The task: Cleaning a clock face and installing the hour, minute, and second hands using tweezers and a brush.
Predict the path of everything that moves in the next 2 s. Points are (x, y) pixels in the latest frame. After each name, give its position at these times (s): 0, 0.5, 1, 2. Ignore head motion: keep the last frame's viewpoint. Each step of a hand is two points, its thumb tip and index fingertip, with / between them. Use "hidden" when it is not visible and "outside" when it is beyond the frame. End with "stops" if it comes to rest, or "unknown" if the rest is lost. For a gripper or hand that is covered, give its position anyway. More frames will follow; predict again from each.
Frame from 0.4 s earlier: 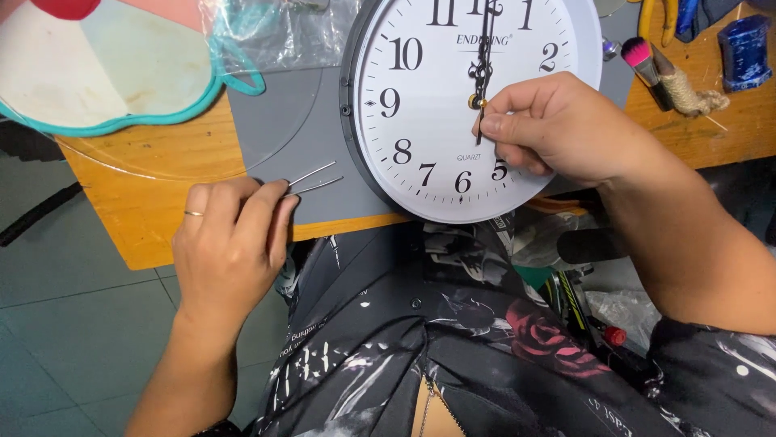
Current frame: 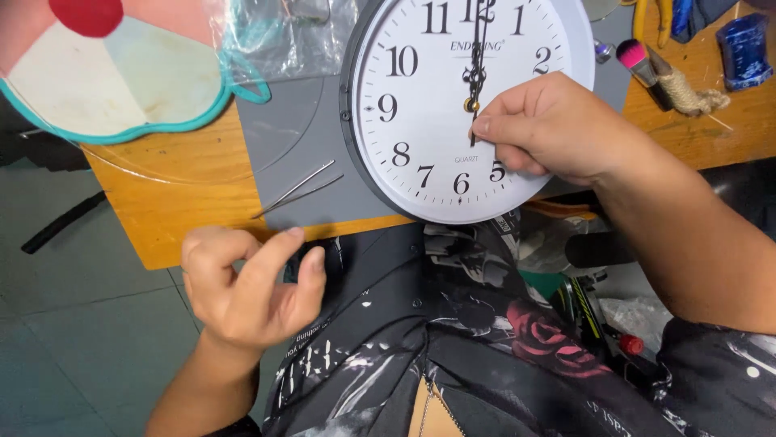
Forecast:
thin black clock second hand: (477, 70) (485, 64) (498, 58) (488, 60)
left hand: (312, 247)/(296, 230) (389, 216)/(382, 202) (447, 139)/(457, 75) (458, 103)/(470, 51)
right hand: (476, 127)/(482, 147) (482, 144)/(502, 102) (490, 119)/(497, 93) (466, 143)/(493, 98)

